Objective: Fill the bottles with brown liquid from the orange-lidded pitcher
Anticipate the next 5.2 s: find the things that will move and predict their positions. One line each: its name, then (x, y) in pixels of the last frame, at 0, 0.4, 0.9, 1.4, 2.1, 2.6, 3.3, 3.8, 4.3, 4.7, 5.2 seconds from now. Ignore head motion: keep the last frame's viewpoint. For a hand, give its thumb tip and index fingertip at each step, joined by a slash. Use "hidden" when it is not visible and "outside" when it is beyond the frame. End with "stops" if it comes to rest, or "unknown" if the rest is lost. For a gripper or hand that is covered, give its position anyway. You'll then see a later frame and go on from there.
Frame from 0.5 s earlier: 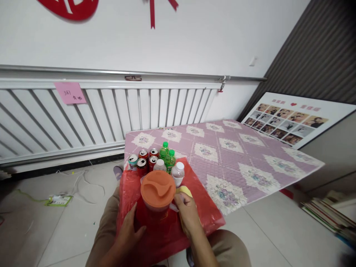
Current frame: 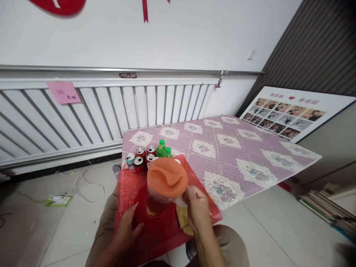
orange-lidded pitcher: (165, 185) (206, 187) (214, 175) (200, 159) (191, 159) stops
small clear bottle with yellow label: (155, 166) (155, 166) (157, 167) (158, 168) (143, 169) (135, 172) (129, 176) stops
small clear bottle with red-and-white label: (174, 171) (174, 171) (174, 171) (174, 171) (174, 171) (174, 171) (164, 170) (145, 172) stops
green bottle with green cap: (167, 154) (167, 154) (167, 154) (167, 154) (167, 154) (167, 154) (167, 154) (167, 154) (167, 154) (163, 161) (162, 162)
white bottle cap: (176, 164) (176, 164) (176, 164) (176, 164) (176, 164) (176, 164) (165, 164) (145, 166) (146, 162) stops
left hand: (139, 223)/(138, 204) (153, 191)/(149, 175) (173, 166)/(171, 152) (159, 165)/(160, 157) (142, 164)/(142, 156) (134, 166)/(133, 157) (127, 169)/(126, 159) (130, 167)/(129, 159) (132, 168)/(130, 159) (131, 169)/(126, 158) (140, 199)/(142, 188)
right hand: (186, 184)/(187, 197) (232, 197)/(230, 205) (236, 185)/(234, 191) (217, 166)/(215, 175) (204, 164)/(203, 171) (205, 166)/(211, 164) (166, 165)/(163, 157) (148, 166)/(144, 158) (148, 162)/(147, 152) (167, 154)/(166, 146) (164, 156)/(166, 145)

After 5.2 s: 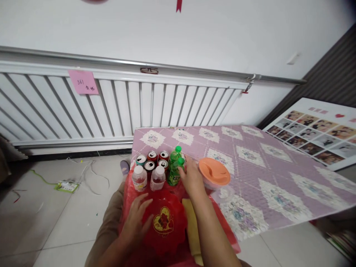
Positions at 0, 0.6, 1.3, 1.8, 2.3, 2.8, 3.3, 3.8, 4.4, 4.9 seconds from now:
small clear bottle with red-and-white label: (158, 179) (158, 179) (158, 179) (160, 177) (164, 190) (166, 222) (165, 220) stops
white bottle cap: (160, 171) (160, 171) (160, 171) (163, 166) (164, 178) (168, 214) (167, 215) (166, 216) (167, 215) (181, 210)
left hand: (149, 212)/(152, 200) (144, 235)/(147, 213) (147, 217)/(147, 198) (158, 177)/(165, 166) (165, 185)/(168, 172) (167, 220)/(168, 200) (168, 229)/(169, 208) (168, 230)/(167, 209) unknown
right hand: (181, 167)/(183, 155) (226, 187)/(223, 192) (240, 199)/(244, 195) (199, 246)/(198, 239) (196, 257)/(194, 251) (169, 222)/(171, 207) (162, 220)/(167, 207) (165, 224)/(163, 206) (166, 221)/(165, 201) (179, 212)/(183, 197)

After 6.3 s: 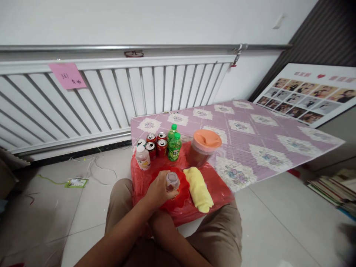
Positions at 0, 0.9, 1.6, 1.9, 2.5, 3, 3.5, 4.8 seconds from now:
orange-lidded pitcher: (204, 147) (204, 147) (210, 145) (217, 139) (224, 158) (209, 172) hidden (197, 172)
small clear bottle with red-and-white label: (172, 183) (172, 184) (172, 184) (172, 184) (173, 182) (169, 174) stops
left hand: (176, 192)/(171, 173) (176, 192)/(171, 173) (176, 192)/(170, 174) (176, 192)/(171, 174) (175, 190)/(172, 171) (173, 181)/(168, 163) stops

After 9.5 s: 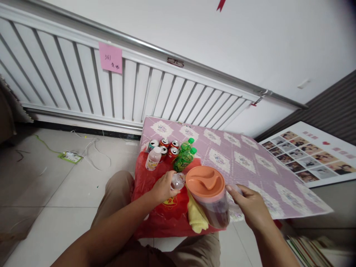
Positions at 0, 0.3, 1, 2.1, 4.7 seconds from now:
orange-lidded pitcher: (208, 195) (208, 195) hidden (234, 202) (245, 204)
left hand: (178, 191)/(176, 173) (178, 191)/(176, 173) (177, 191)/(176, 174) (178, 192)/(175, 173) (175, 169)/(174, 166)

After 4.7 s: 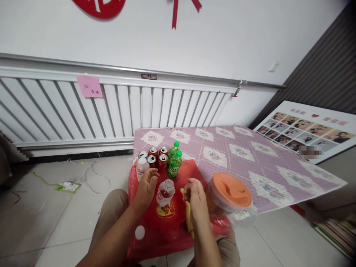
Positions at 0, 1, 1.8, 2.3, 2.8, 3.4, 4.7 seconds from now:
orange-lidded pitcher: (227, 196) (226, 196) (232, 184) (213, 191) (202, 191) (196, 191) (199, 192)
left hand: (157, 175)/(158, 173) (169, 198)/(164, 180) stops

